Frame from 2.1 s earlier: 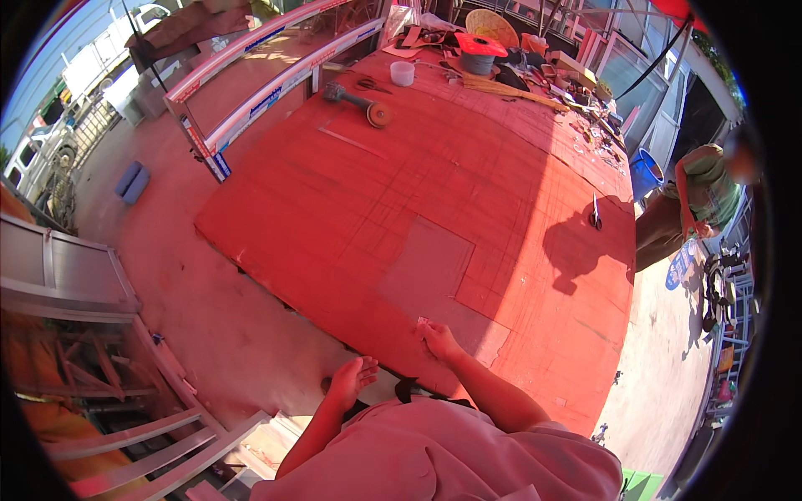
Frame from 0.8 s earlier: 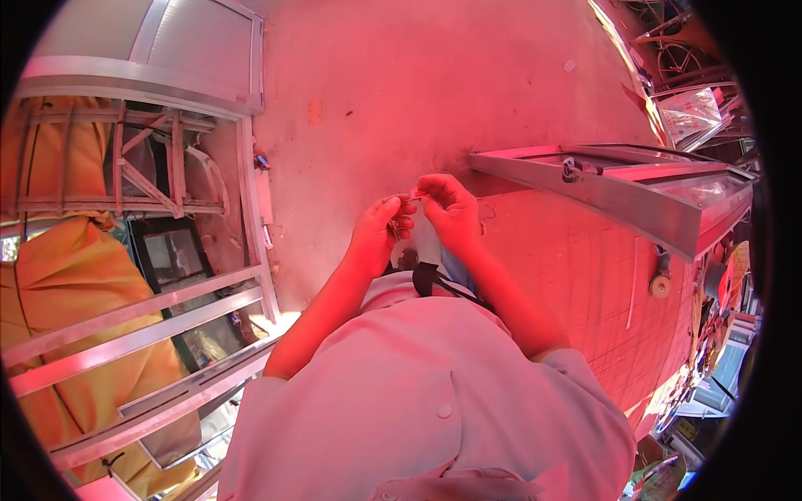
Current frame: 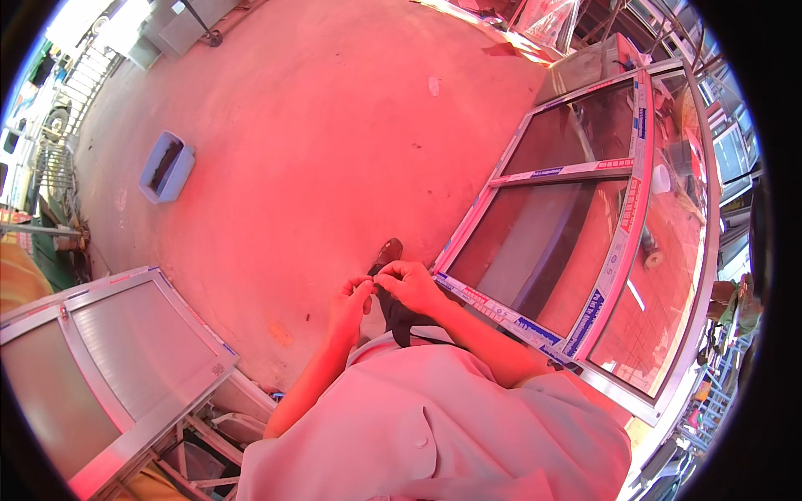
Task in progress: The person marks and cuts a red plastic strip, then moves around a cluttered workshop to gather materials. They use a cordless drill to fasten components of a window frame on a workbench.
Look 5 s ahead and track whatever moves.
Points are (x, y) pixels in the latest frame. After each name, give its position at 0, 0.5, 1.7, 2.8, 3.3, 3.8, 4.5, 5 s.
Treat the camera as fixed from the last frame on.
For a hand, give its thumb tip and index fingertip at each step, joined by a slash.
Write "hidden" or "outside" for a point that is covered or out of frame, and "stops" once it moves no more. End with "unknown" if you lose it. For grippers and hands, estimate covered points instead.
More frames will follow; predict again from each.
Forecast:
blue cordless drill: hidden hidden (638, 47) (639, 66) (646, 68) (658, 65) (649, 41) (650, 37)
small white rectangular latch body: (415, 275) (385, 152) (563, 33) (623, 60) (625, 64) (626, 63) (629, 54) (629, 54)
small metal latch hook: (372, 279) hidden (575, 35) hidden hidden hidden (635, 57) (629, 71)
left hand: (367, 285)/(367, 282) (388, 134)/(391, 133) (574, 31)/(574, 33) (628, 59)/(627, 60) (630, 62)/(631, 62) (630, 61)/(631, 62) (634, 56)/(635, 56) (630, 70)/(629, 72)
right hand: (382, 279)/(381, 283) (463, 124)/(454, 128) (580, 35)/(578, 39) (636, 91)/(633, 97) (635, 88)/(630, 90) (648, 85)/(649, 91) (632, 56)/(632, 60) (629, 47)/(630, 55)

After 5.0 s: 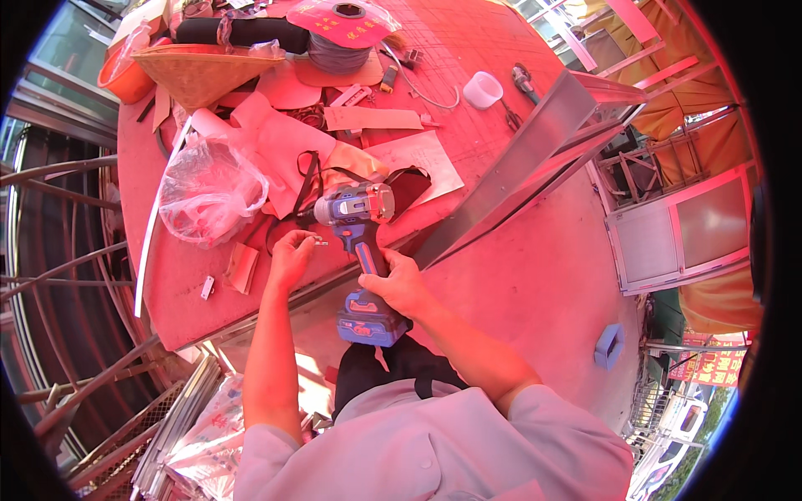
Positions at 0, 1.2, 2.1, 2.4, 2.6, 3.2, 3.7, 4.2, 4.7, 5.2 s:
blue cordless drill: (367, 257) (353, 284) (360, 283) (364, 288) (366, 289) (368, 288) (370, 289) (373, 287) (361, 304) (227, 343)
small metal latch hook: (318, 239) (322, 249) (324, 246) (319, 245) (321, 243) (321, 244) (325, 239) (314, 257) (211, 323) (182, 318)
left hand: (313, 240)/(316, 239) (317, 255)/(313, 252) (318, 253)/(313, 245) (312, 254)/(309, 239) (318, 249)/(320, 237) (319, 242)/(315, 238) (318, 244)/(316, 239) (309, 266)/(304, 264) (215, 332)/(213, 333) (183, 325)/(182, 325)
right hand: (362, 278)/(363, 260) (350, 289)/(353, 284) (352, 279)/(357, 277) (354, 287)/(359, 286) (355, 288)/(360, 287) (355, 290)/(360, 289) (355, 290)/(361, 288) (360, 286)/(366, 286) (348, 304)/(351, 301) (224, 346)/(226, 340)

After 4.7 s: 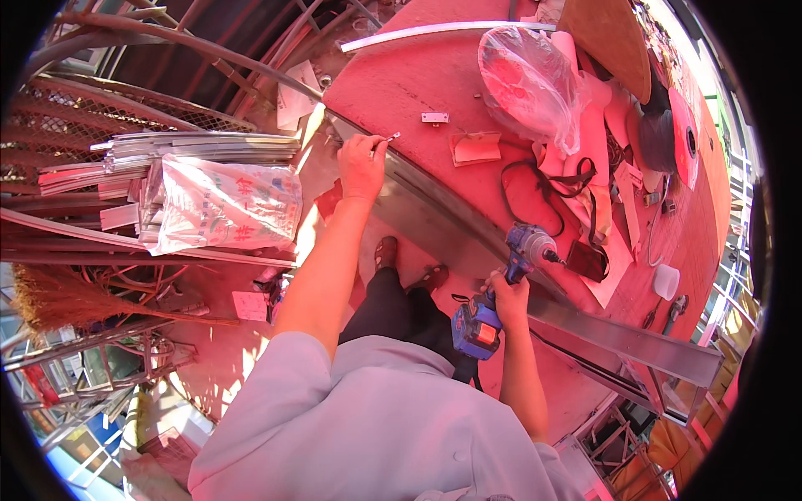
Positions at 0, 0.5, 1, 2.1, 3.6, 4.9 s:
blue cordless drill: (506, 286) (405, 169) (378, 123) (527, 239) (546, 213) (546, 213)
small metal latch hook: (393, 137) (373, 100) (376, 101) (494, 186) stops
left hand: (387, 145)/(383, 142) (366, 104)/(363, 103) (371, 107)/(367, 104) (484, 183)/(483, 179) (493, 183)/(491, 176) (491, 186)/(489, 178)
right hand: (495, 271)/(497, 273) (397, 167)/(403, 166) (372, 127)/(375, 131) (516, 232)/(531, 235) (637, 214)/(633, 210) (635, 201)/(638, 201)

